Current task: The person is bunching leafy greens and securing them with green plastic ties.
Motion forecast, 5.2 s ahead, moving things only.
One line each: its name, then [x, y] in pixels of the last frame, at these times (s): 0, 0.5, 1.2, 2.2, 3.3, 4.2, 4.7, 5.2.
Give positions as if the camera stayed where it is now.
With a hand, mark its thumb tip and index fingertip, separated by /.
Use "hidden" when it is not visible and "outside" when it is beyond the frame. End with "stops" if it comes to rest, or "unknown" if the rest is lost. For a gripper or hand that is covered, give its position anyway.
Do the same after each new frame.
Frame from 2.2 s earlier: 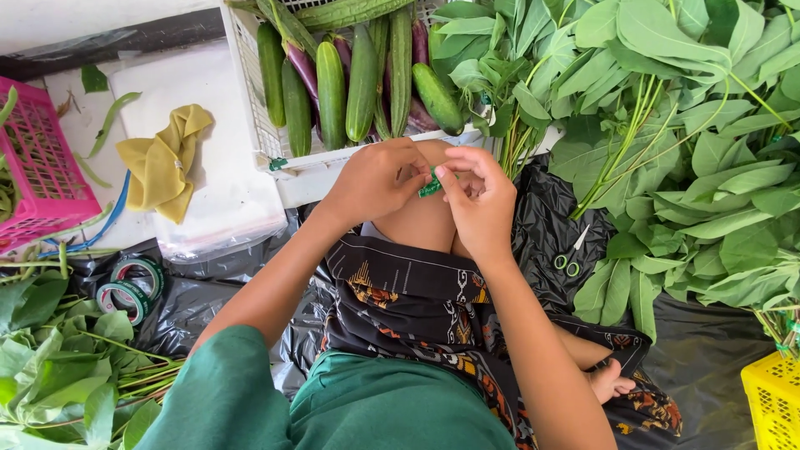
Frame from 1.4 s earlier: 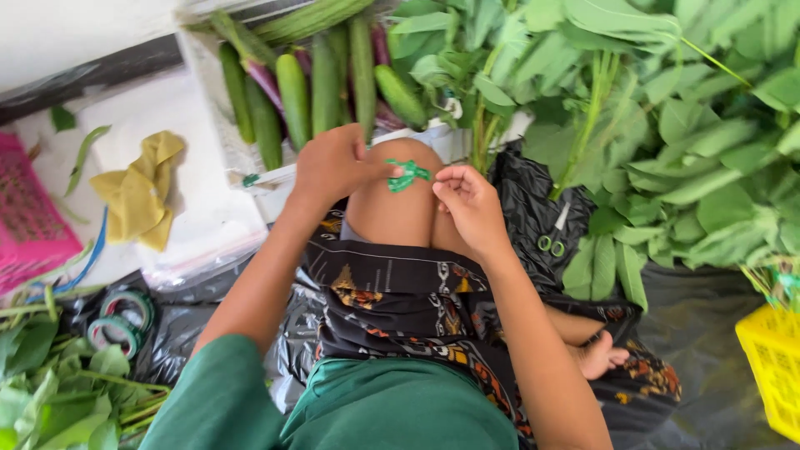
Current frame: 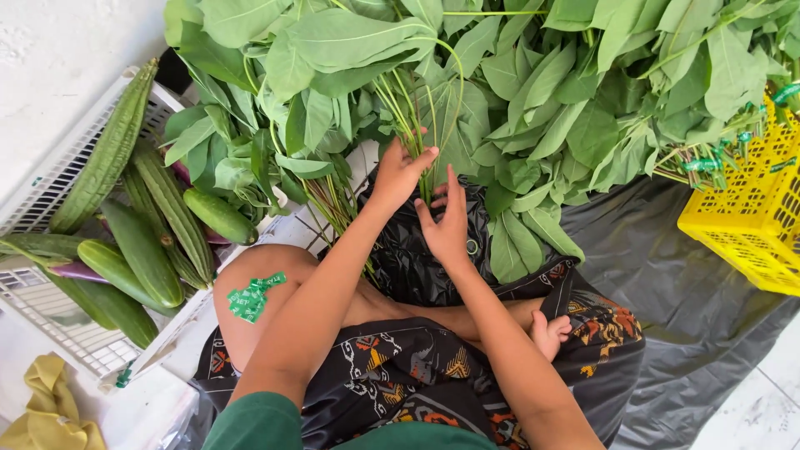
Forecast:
small bunch of cassava leaves: [390, 81] [448, 117] [498, 86] [480, 99] [478, 145] [550, 206] [545, 172] [544, 199]
left hand: [432, 151]/[421, 132] [470, 201]/[479, 180] [477, 185]/[475, 178] [470, 166]/[464, 180] [509, 258]/[524, 234] [554, 344]/[561, 335] [540, 327]/[550, 294] [553, 338]/[525, 332]
right hand: [421, 201]/[451, 169] [452, 214]/[454, 246] [473, 211]/[466, 207] [473, 207]/[476, 201] [482, 309]/[472, 305] [498, 343]/[494, 373] [495, 318]/[492, 317] [476, 305]/[486, 301]

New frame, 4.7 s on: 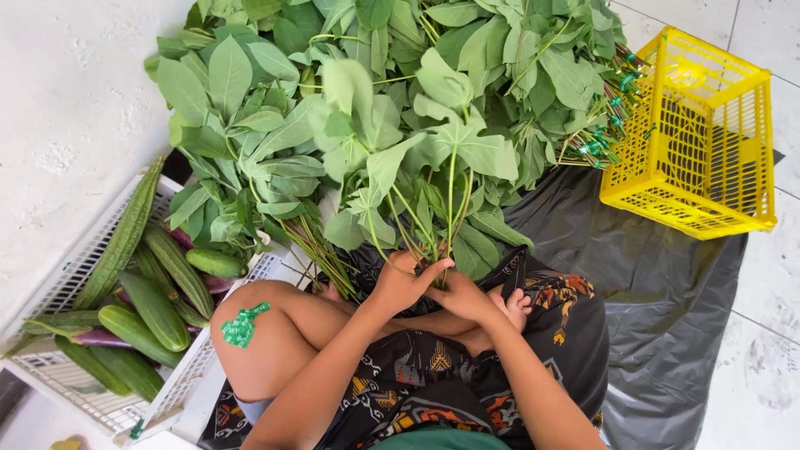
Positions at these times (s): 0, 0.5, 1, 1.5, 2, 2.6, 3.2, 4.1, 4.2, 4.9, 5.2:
small bunch of cassava leaves: [419, 162] [435, 189] [424, 175] [176, 249] outside outside outside stops
left hand: [444, 263]/[444, 237] [452, 264]/[437, 272] [438, 257]/[435, 254] [251, 303]/[229, 295] outside outside outside [196, 402]/[166, 389] [194, 402]/[167, 389] [191, 406]/[163, 391] outside
right hand: [431, 289]/[431, 293] [423, 296]/[434, 296] [425, 288]/[440, 298] [297, 322]/[312, 318] outside/[131, 440] outside outside [164, 414]/[160, 428] [164, 413]/[160, 427] [161, 414]/[156, 430] outside

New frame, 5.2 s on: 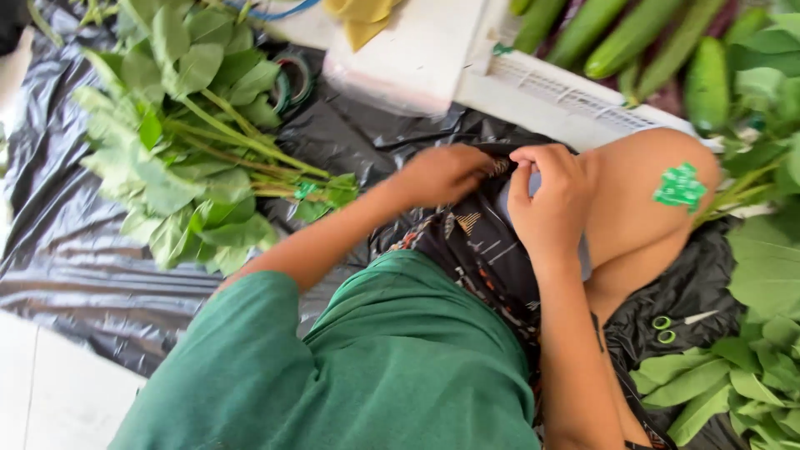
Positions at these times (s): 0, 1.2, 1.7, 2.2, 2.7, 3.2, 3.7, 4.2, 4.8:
small bunch of cassava leaves: [206, 106] [230, 126] [622, 176] outside outside outside outside outside outside
left hand: [477, 183]/[487, 170] [354, 176]/[350, 169] outside outside outside outside outside outside outside
right hand: [528, 161]/[513, 159] [407, 189]/[410, 165] [636, 321]/[656, 313] outside outside outside outside outside outside

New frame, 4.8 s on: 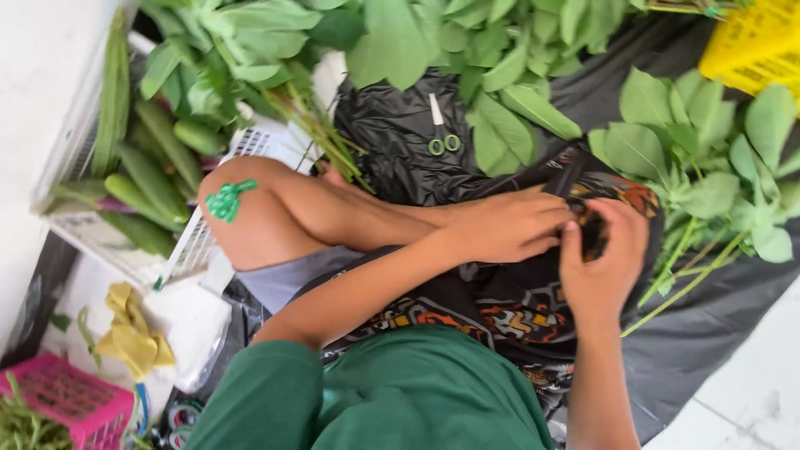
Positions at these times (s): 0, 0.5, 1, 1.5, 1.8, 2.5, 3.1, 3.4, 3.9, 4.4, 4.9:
thick bunch of cassava leaves: [250, 44] [250, 44] [250, 44] [250, 44] [202, 26] outside outside [637, 71] outside [728, 197] [727, 201]
left hand: [551, 239]/[565, 225] [345, 296]/[349, 279] [205, 136]/[203, 143] [157, 34]/[176, 62] [103, 23]/[136, 47] [50, 34]/[87, 55] [195, 71]/[199, 99] [361, 140]/[359, 135] [700, 280]/[735, 251] [688, 266]/[672, 251] [699, 249]/[687, 237]
right hand: [571, 223]/[588, 203] [371, 285]/[365, 273] [356, 200]/[357, 200] [288, 146]/[290, 108] [258, 141]/[253, 74] [259, 102]/[248, 66] [378, 113]/[383, 64] [549, 200]/[606, 175] [673, 304]/[722, 297] [632, 287]/[681, 276] [634, 312]/[678, 299]

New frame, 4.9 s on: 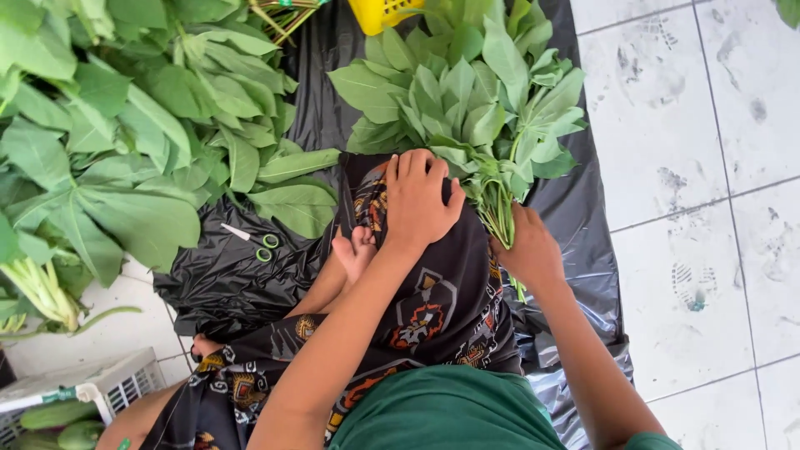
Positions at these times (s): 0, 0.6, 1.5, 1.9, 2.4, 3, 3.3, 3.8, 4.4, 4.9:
left hand: [453, 181]/[442, 179] [446, 206]/[439, 183] [200, 342]/[199, 317] [157, 358]/[148, 332] [211, 184]/[202, 164] [130, 112]/[118, 80] [35, 174]/[20, 140] [145, 185]/[143, 166] [102, 175]/[99, 177] [55, 176]/[67, 164]
right hand: [495, 240]/[514, 205] [431, 225]/[426, 189] [229, 263]/[226, 247] [204, 223]/[209, 214] [275, 171]/[276, 165] [251, 192]/[248, 181] [253, 185]/[248, 176] [219, 201]/[217, 195] outside outside/[14, 48]

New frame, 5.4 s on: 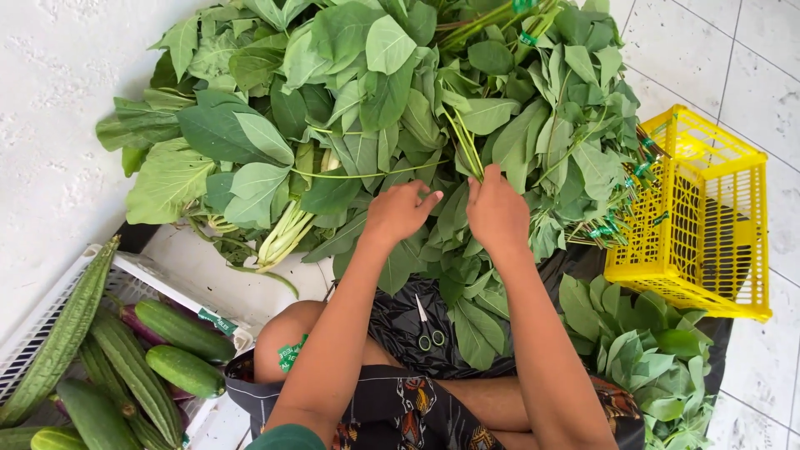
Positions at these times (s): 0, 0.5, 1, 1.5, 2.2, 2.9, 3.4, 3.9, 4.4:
long-stemmed cassava leaf sprigs: [425, 87] [424, 81] [423, 72] [423, 72] [413, 74] [450, 84] [494, 135] [485, 184] [576, 201]
left hand: [434, 193]/[423, 193] [436, 200]/[425, 195] [435, 196]/[427, 190] [437, 178]/[439, 178] [424, 148]/[435, 148] [454, 163]/[462, 187] [515, 248]/[538, 243] [497, 260]/[478, 261] [543, 303]/[516, 271]
right hand: [480, 178]/[485, 189] [458, 155]/[461, 163] [474, 195]/[490, 194] outside [435, 115]/[445, 134] [466, 188]/[459, 184] [476, 316]/[497, 296] [480, 324]/[480, 308] [494, 325]/[497, 307]

